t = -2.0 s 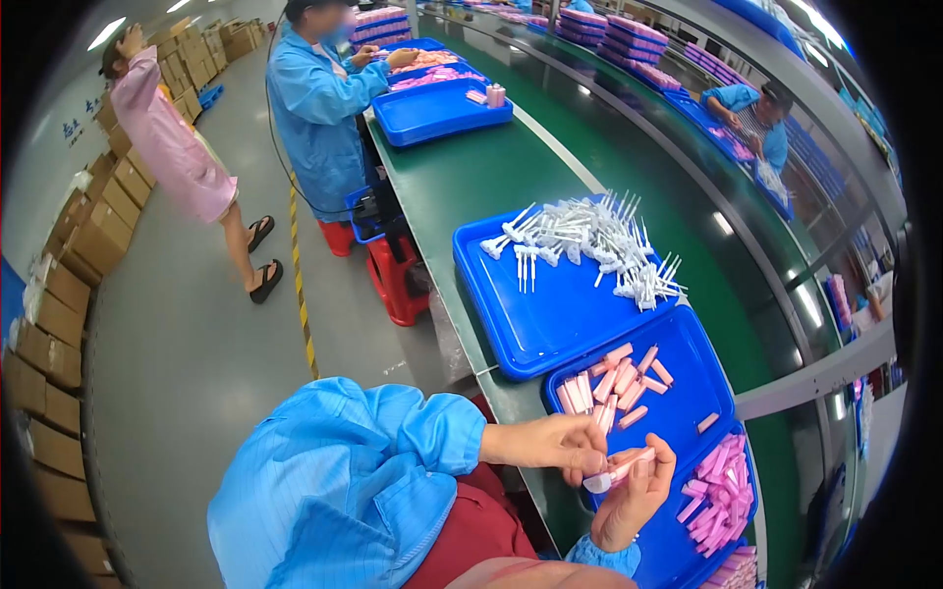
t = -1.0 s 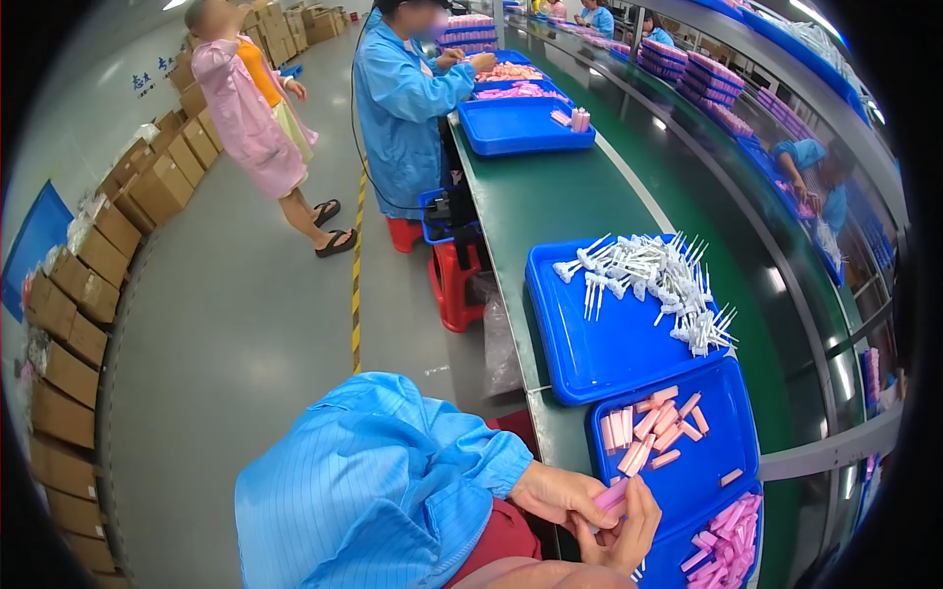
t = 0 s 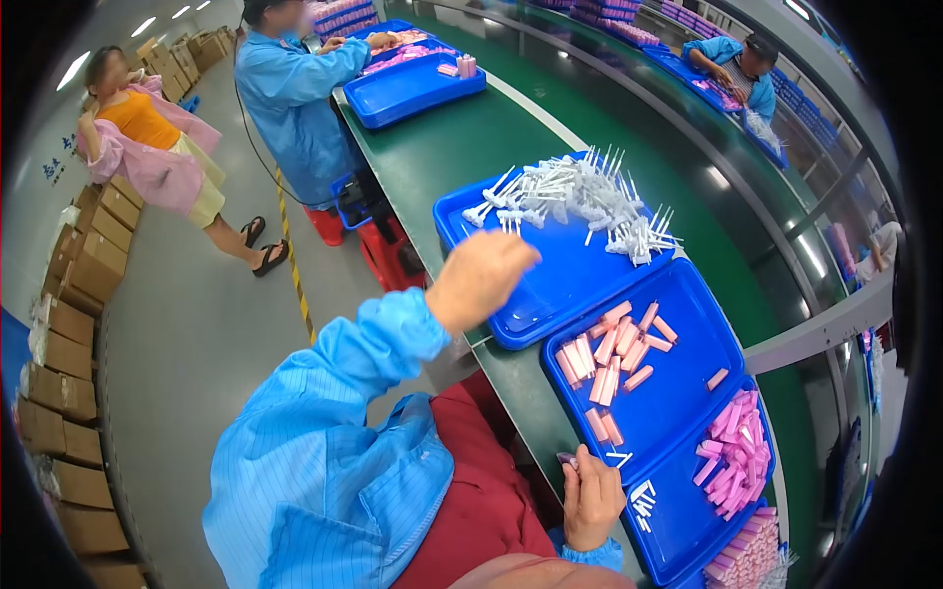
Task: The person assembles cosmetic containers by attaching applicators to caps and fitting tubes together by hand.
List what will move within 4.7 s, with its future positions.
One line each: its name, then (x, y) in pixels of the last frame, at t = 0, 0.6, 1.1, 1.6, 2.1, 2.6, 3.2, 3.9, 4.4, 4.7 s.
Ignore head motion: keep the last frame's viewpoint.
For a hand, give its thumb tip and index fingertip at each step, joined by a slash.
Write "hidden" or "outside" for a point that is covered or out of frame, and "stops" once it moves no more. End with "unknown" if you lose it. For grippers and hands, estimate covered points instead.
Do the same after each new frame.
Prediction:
pink three-tube cosmetic set: (569, 461) (564, 461) (571, 462) (574, 465) (692, 517) outside outside stops
white three-prong applicator cap: (510, 222) (510, 222) (509, 247) (520, 283) (586, 302) (575, 284) (648, 416) (614, 416) (650, 463) (653, 459)
bright pink tube: hidden hidden hidden hidden hidden hidden hidden (696, 483) (664, 455) (635, 466)
left hand: (524, 268)/(531, 261) (516, 233)/(516, 222) (516, 237)/(520, 222) (525, 296)/(529, 277) (534, 287)/(542, 274) (528, 270)/(537, 257) (584, 389)/(604, 383) (590, 448)/(601, 438) (593, 475)/(622, 476) (594, 472)/(617, 467)
right hand: (568, 466)/(583, 447) (565, 467)/(579, 449) (573, 471)/(589, 451) (579, 474)/(590, 454) (690, 527)/(713, 527) outside outside (691, 484)/(708, 473) (682, 457)/(684, 435) (632, 471)/(660, 444)

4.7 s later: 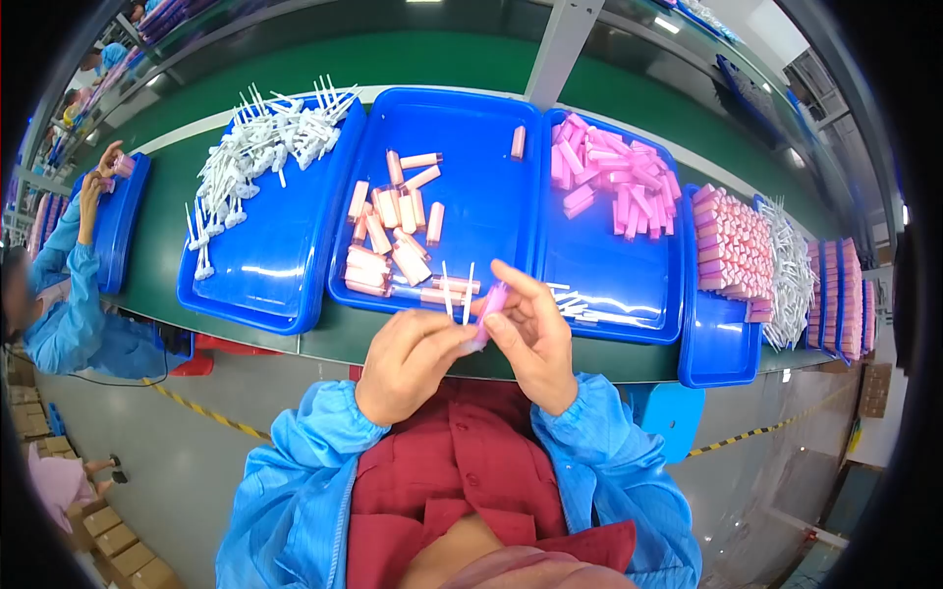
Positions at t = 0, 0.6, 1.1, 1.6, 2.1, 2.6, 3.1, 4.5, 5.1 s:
white three-prong applicator cap: (463, 312) (449, 306) (472, 320) (459, 324) (422, 336) (366, 337) (407, 321) (430, 369) (443, 373)
bright pink tube: (489, 311) (459, 300) (470, 329) (449, 336) (348, 340) (235, 405) (364, 320) (328, 400) (411, 392)
bright pink tube: (581, 206) (573, 248) (519, 264) (495, 279) (421, 314) (313, 343) (361, 317) (358, 365) (419, 382)
pale peach tube: hidden hidden hidden hidden hidden hidden (363, 258) (332, 397) (420, 393)
left hand: (463, 350)/(467, 333) (447, 345)/(451, 333) (460, 369)/(478, 354) (451, 372)/(467, 360) (423, 350)/(420, 330) (378, 358)/(368, 344) (407, 353)/(409, 335) (426, 337)/(466, 327) (462, 400)/(465, 347)
right hand: (488, 319)/(492, 266) (575, 257)/(575, 241) (532, 261)/(530, 233) (508, 273)/(510, 244) (462, 319)/(476, 278) (447, 244)/(426, 236) (449, 211)/(443, 187) (438, 371)/(403, 301) (466, 371)/(450, 340)

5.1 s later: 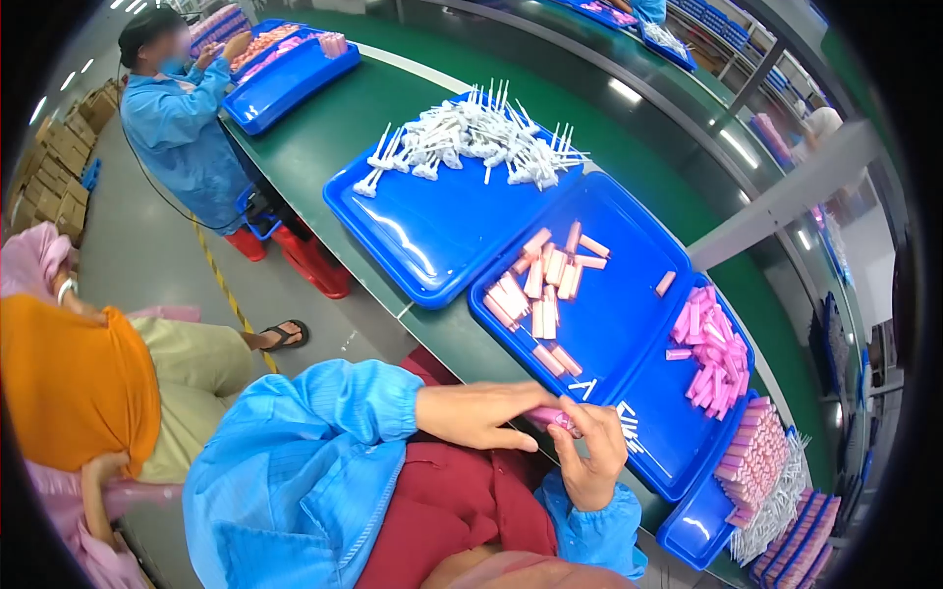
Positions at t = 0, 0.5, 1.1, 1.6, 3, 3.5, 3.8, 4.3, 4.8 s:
white three-prong applicator cap: (533, 420) (549, 418) (741, 519) (734, 510) hidden hidden hidden hidden hidden
bright pink tube: (551, 420) (560, 423) (747, 525) (740, 514) stops
bright pink tube: (553, 415) (562, 421) (749, 524) (742, 512) stops
pale peach tube: (557, 424) (564, 428) (745, 529) (738, 518) stops
white three-prong applicator cap: hidden hidden (436, 214) (439, 217) (554, 412) (563, 402) (524, 355) (542, 372) (566, 375)
bright pink tube: hidden hidden hidden hidden (617, 379) (617, 373) (554, 354) (568, 373) (590, 374)
left hand: (533, 449)/(559, 410) (419, 179)/(428, 168) (423, 224)/(426, 215) (429, 236)/(429, 221) (527, 432)/(550, 430) (538, 421)/(553, 419) (514, 398)/(526, 382) (523, 394)/(545, 391) (544, 392)/(562, 388)
right hand: (550, 428)/(564, 399) (562, 428)/(580, 407) (754, 529)/(762, 532) (746, 514)/(755, 514) (626, 383)/(628, 356) (622, 377)/(632, 347) (553, 357)/(568, 323) (593, 383)/(610, 344) (677, 412)/(677, 413)

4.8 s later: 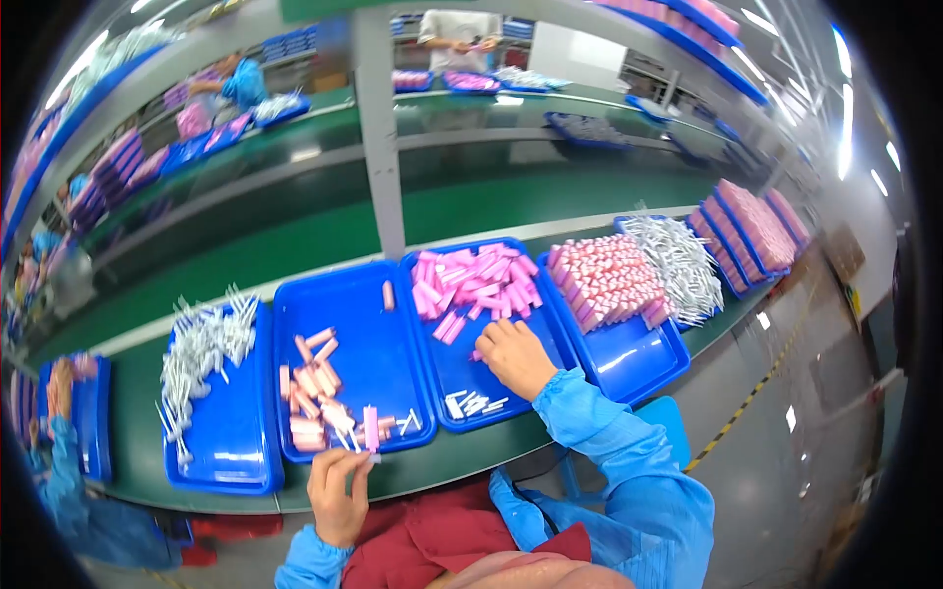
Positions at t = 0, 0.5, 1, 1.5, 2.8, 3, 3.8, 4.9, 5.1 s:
white three-prong applicator cap: (358, 445) (375, 442) (360, 446) (388, 442) (91, 464) (107, 459) (368, 452) (363, 471) (355, 502)
bright pink tube: (371, 427) (395, 429) (379, 430) (410, 437) (89, 448) (108, 445) (384, 443) (370, 444) (354, 477)
bright pink tube: (477, 355) (347, 219) (415, 336) (400, 401) (86, 450) (105, 446) (377, 442) (366, 444) (351, 478)
pale peach tube: hidden hidden hidden hidden (331, 362) (346, 362) (378, 393) (362, 434) (353, 468)
left hand: (365, 466)/(360, 456) (389, 471)/(385, 460) (367, 472)/(367, 461) (389, 476)/(397, 463) (113, 472)/(105, 470) (128, 472)/(123, 469) (371, 484)/(372, 469) (351, 482)/(375, 458) (347, 514)/(388, 482)
right hand: (488, 353)/(489, 352) (386, 232)/(331, 200) (413, 337)/(412, 305) (400, 395)/(390, 371) (331, 364)/(337, 354) (345, 367)/(350, 356) (374, 386)/(364, 374) (349, 437)/(341, 410) (344, 469)/(331, 453)

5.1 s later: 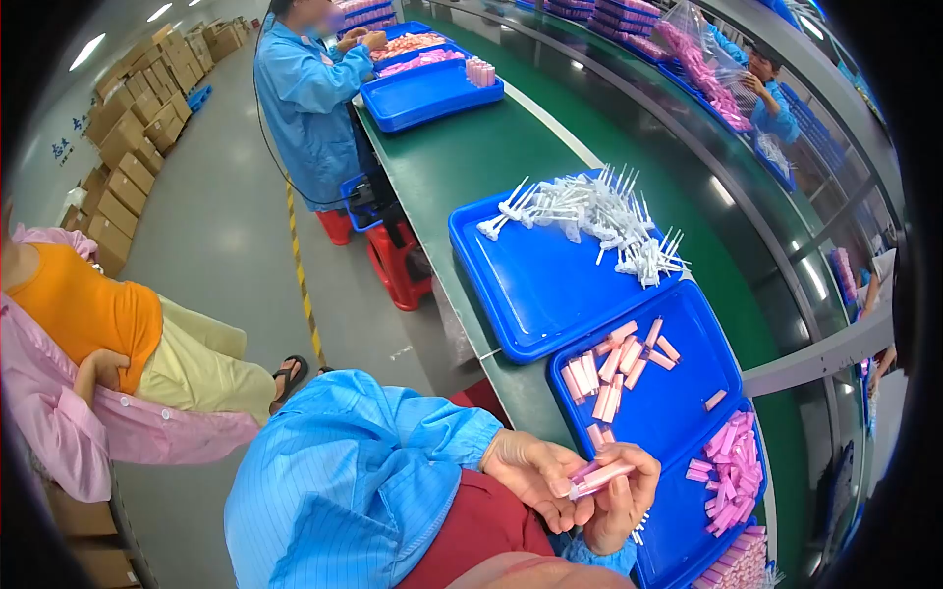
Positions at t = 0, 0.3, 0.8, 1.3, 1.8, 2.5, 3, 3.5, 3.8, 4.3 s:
white three-prong applicator cap: (575, 489) (560, 486) (576, 486) (580, 474) (686, 551) outside hidden hidden hidden hidden
bright pink tube: (595, 474) (581, 466) (589, 465) (587, 480) (685, 559) outside stops
bright pink tube: (591, 470) (581, 472) (592, 462) (589, 477) (690, 559) outside stops
pale peach tube: (607, 473) (587, 483) (596, 468) (590, 485) (680, 564) outside stops
white three-prong applicator cap: hidden hidden hidden hidden (502, 214) (543, 274) (634, 459) (625, 455) stops
bright pink tube: hidden hidden hidden hidden hidden (683, 462) (685, 464) (661, 459) (651, 460) (597, 462)
left hand: (565, 490)/(598, 508) (557, 478)/(597, 498) (597, 482)/(612, 487) (569, 419)/(593, 396) (504, 208)/(513, 201) (528, 276)/(536, 252) (611, 471)/(625, 450) (599, 467)/(611, 448) (599, 467)/(608, 446) (596, 474)/(611, 457)
right hand: (618, 476)/(622, 451) (603, 492)/(600, 475) (565, 485)/(607, 442) (585, 488)/(600, 472) (687, 572)/(709, 568) outside (698, 489)/(704, 481) (697, 466)/(705, 447) (685, 466)/(692, 447) (648, 471)/(660, 451)

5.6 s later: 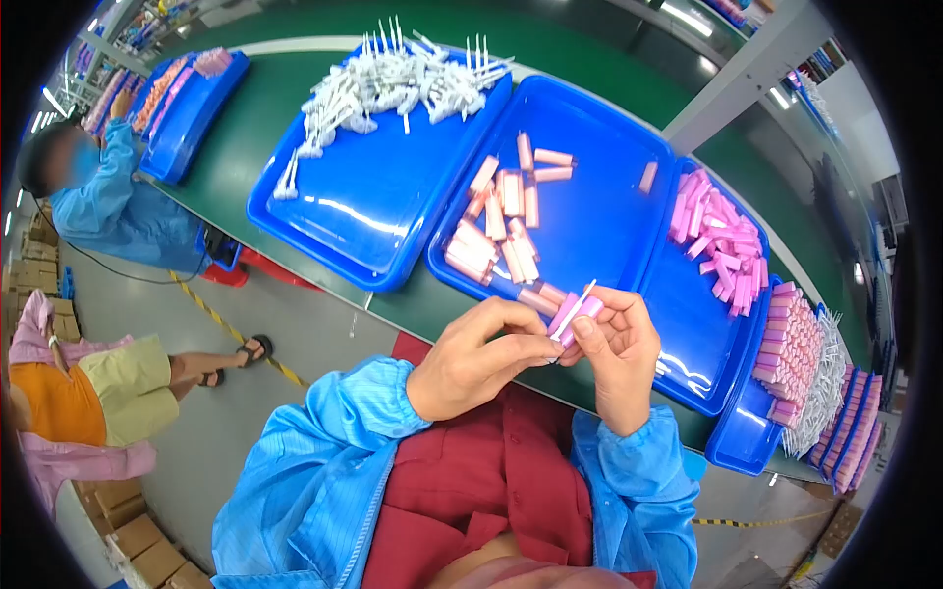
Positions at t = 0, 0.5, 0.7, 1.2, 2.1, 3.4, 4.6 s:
white three-prong applicator cap: (564, 333) (523, 313) (514, 306) (529, 316) (579, 353) (551, 385) (537, 380)
bright pink tube: (581, 321) (552, 284) (565, 276) (581, 278) (571, 342) (589, 313) (557, 301)
bright pink tube: (564, 314) (532, 289) (518, 298) (524, 307) (600, 348) (566, 366) (527, 347)
pale peach tube: hidden hidden (579, 209) (630, 247) (629, 285) (568, 348) (549, 348)
left hand: (533, 357)/(554, 345) (511, 337)/(518, 321) (510, 341)/(516, 320) (524, 347)/(536, 327) (551, 380)/(567, 366) (524, 397)/(571, 345) (555, 371)/(580, 361)
right hand: (580, 313)/(586, 290) (558, 189)/(541, 168) (581, 213)/(587, 202) (637, 241)/(643, 206) (642, 292)/(642, 244) (580, 331)/(583, 291) (528, 373)/(534, 317)

